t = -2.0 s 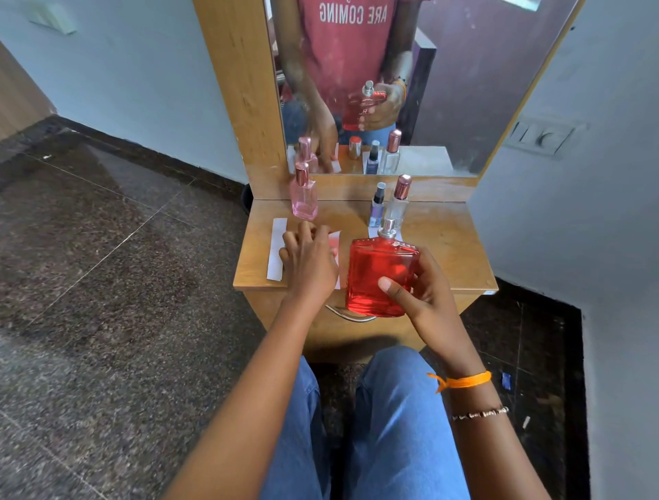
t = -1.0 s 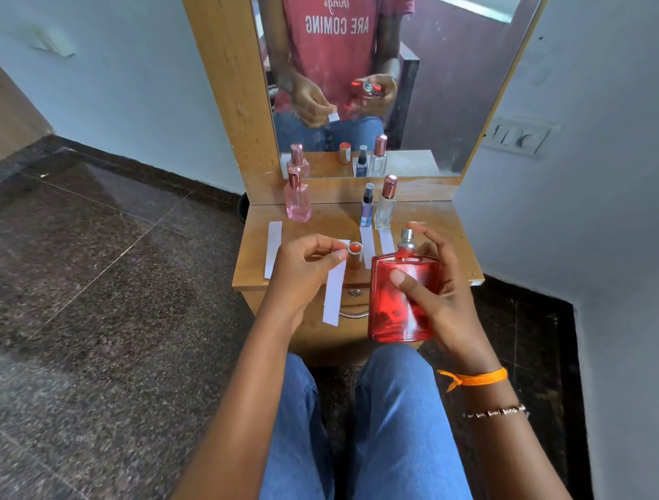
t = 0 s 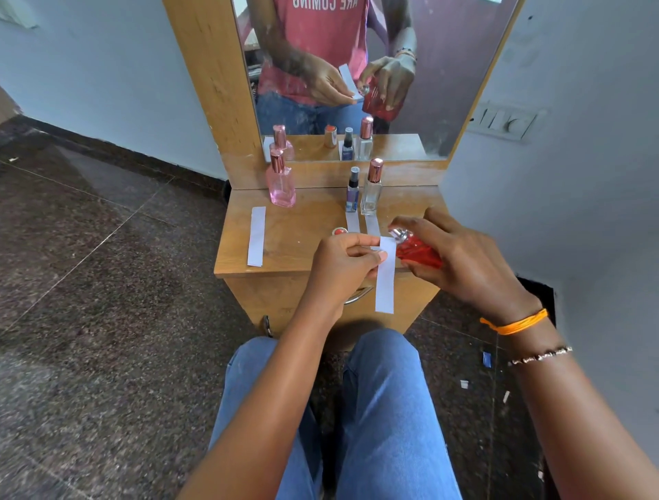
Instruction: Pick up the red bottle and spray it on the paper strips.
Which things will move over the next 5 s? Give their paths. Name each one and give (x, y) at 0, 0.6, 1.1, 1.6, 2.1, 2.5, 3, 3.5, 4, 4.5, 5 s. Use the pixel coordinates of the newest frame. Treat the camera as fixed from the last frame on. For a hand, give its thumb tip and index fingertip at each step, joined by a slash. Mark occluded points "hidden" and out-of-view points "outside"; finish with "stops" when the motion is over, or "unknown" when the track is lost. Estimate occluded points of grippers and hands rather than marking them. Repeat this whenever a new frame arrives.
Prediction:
red perfume bottle: (420, 250) (425, 251) (448, 276) (445, 277) (448, 271) (448, 261) (416, 274) (388, 292) (389, 284) (384, 268) (388, 280)
silver cap with red top: (340, 232) (340, 232) (340, 232) (340, 232) (340, 232) (340, 232) (338, 221) (383, 243) (404, 231) (406, 219) (404, 223)
white paper strip: (386, 275) (389, 271) (416, 246) (420, 224) (405, 223) (408, 222) (395, 219) stops
left hand: (381, 254)/(378, 240) (384, 249)/(380, 235) (393, 227)/(403, 211) (395, 240)/(403, 233) (390, 246)/(391, 224) (390, 240)/(395, 216) (347, 226)/(346, 209) (397, 242)/(382, 198) (373, 250)/(376, 224) (381, 270)/(381, 245) (375, 279)/(384, 257)
right hand: (403, 266)/(393, 220) (408, 261)/(403, 216) (424, 268)/(438, 228) (423, 269)/(440, 228) (428, 260)/(449, 218) (427, 251)/(465, 204) (391, 270)/(436, 222) (364, 282)/(405, 220) (372, 269)/(410, 210) (397, 222)/(409, 197) (410, 224)/(394, 208)

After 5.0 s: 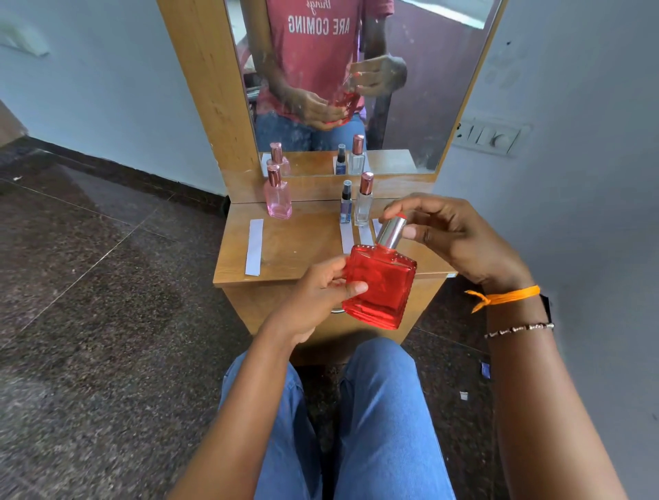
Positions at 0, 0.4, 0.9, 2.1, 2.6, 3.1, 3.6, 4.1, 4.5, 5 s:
red perfume bottle: (379, 285) (375, 273) (382, 267) (401, 282) (391, 268) (391, 279) (390, 281) (389, 271) (416, 234) (394, 199)
silver cap with red top: (391, 231) (394, 225) (393, 212) (413, 230) (411, 231) (401, 230) (406, 232) (401, 222) (443, 193) (410, 163)
left hand: (366, 285)/(375, 264) (366, 275)/(372, 251) (374, 264)/(378, 240) (388, 272)/(397, 253) (388, 262)/(381, 230) (382, 271)/(388, 252) (381, 276)/(382, 251) (378, 268)/(380, 243) (366, 254)/(375, 241) (353, 263)/(366, 250)
right hand: (397, 232)/(382, 217) (398, 226)/(381, 211) (389, 213)/(384, 190) (380, 210)/(380, 202) (401, 189)/(407, 199) (393, 209)/(384, 207) (400, 228)/(394, 211) (395, 274)/(389, 246) (415, 230)/(431, 228) (387, 195)/(407, 195)

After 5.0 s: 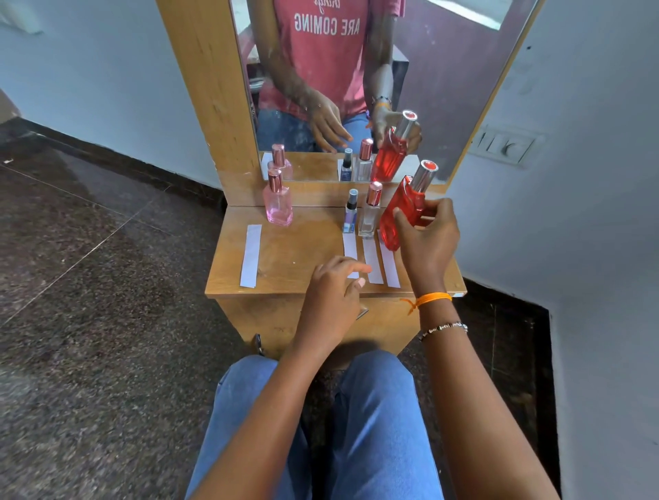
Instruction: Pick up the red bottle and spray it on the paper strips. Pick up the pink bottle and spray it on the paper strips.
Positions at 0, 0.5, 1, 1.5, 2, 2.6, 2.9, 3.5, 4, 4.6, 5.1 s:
red perfume bottle: (403, 212) (395, 212) (388, 213) stops
silver cap with red top: (423, 175) (404, 177) stops
white paper strip: (251, 256) (251, 256) (251, 256) (252, 254) (251, 257) (268, 235) (298, 231) (286, 254) (299, 261) (299, 254) (299, 246)
pink perfume bottle: (278, 206) (278, 206) (278, 206) (278, 206) (278, 206) (278, 206) (278, 206) (278, 206) (301, 203) (319, 268) (314, 279)
metallic pink cap: (275, 179) (275, 179) (275, 179) (275, 179) (275, 179) (275, 179) (275, 179) (275, 179) (303, 178) (324, 231) (333, 223)
left hand: (357, 279)/(371, 266) (351, 281)/(367, 267) (306, 277)/(323, 267) (246, 285)/(251, 264) (249, 284)/(251, 264) (255, 275)/(239, 242) (277, 253)/(252, 227) (281, 247)/(280, 239) (293, 259)/(300, 250) (323, 245)/(330, 237) (316, 257)/(328, 251)
right hand: (395, 208)/(417, 209) (383, 210)/(404, 209) (341, 240)/(340, 241) (255, 247)/(260, 227) (254, 248)/(253, 229) (276, 224)/(288, 207) (316, 235)/(320, 217) (299, 222)/(306, 221) (310, 205)/(306, 184) (322, 257)/(323, 238) (335, 215)/(331, 216)

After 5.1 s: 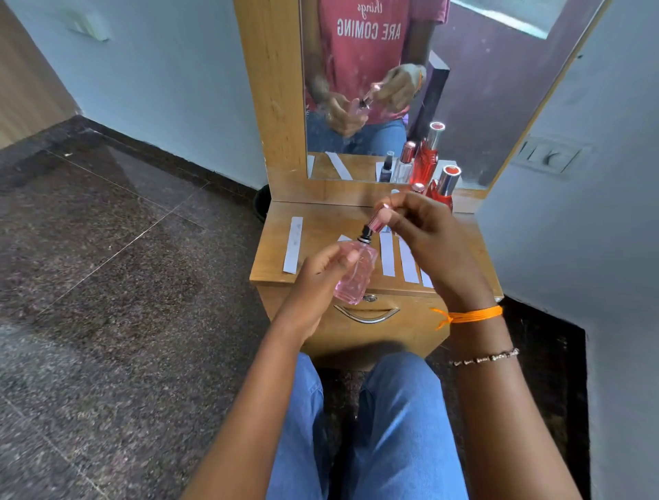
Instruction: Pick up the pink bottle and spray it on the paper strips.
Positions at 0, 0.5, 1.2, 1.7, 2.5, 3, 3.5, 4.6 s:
white paper strip: (344, 239) (343, 242) (342, 245) (341, 244) (341, 269) (349, 276) (347, 275) (349, 263)
pink perfume bottle: (355, 272) (345, 264) (374, 272) (368, 279) (388, 282) (382, 261) (380, 261) (395, 264)
metallic pink cap: (379, 219) (377, 261) hidden hidden hidden hidden hidden (380, 256)
left hand: (359, 250)/(371, 246) (349, 251)/(347, 237) (340, 242)/(331, 227) (336, 246)/(333, 234) (354, 253)/(350, 243) (364, 257)/(362, 246) (360, 251)/(357, 240) (351, 242)/(351, 234)
right hand: (381, 211)/(376, 213) (375, 265)/(376, 253) (372, 272)/(380, 251) (367, 279)/(371, 257) (383, 270)/(392, 231) (372, 268)/(366, 225) (372, 268)/(365, 226) (373, 262)/(407, 229)

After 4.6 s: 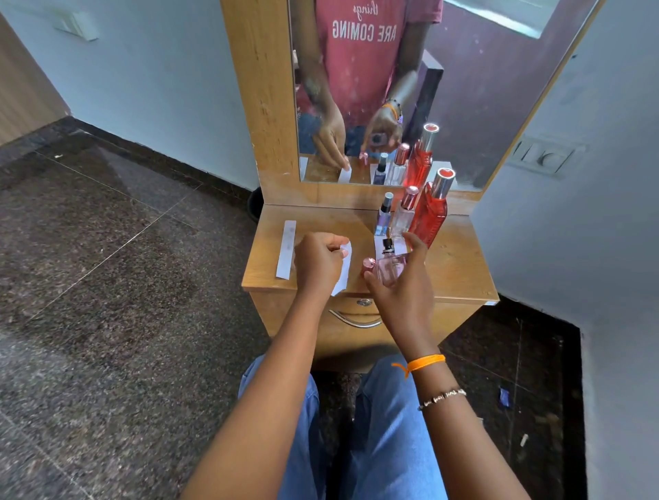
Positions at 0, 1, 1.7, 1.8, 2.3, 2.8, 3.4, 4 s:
white paper strip: (343, 268) (359, 256) (360, 240) stops
pink perfume bottle: (389, 269) (396, 264) (397, 271) (397, 272) (380, 289) (385, 289) (372, 285) (364, 266)
metallic pink cap: (369, 265) (369, 265) (373, 266) (375, 267) (358, 241) (384, 259) (385, 255) (372, 238)
left hand: (345, 247)/(345, 238) (359, 249)/(354, 236) (378, 264)/(387, 254) (376, 270)/(386, 257) (350, 232)/(363, 222) (378, 253)/(363, 236) (373, 273)/(378, 256) (369, 257)/(364, 239)
right hand: (367, 267)/(402, 233) (375, 264)/(405, 235) (372, 272)/(407, 237) (371, 273)/(406, 237) (346, 296)/(393, 241) (357, 283)/(388, 240) (381, 260)/(388, 237) (370, 261)/(363, 214)

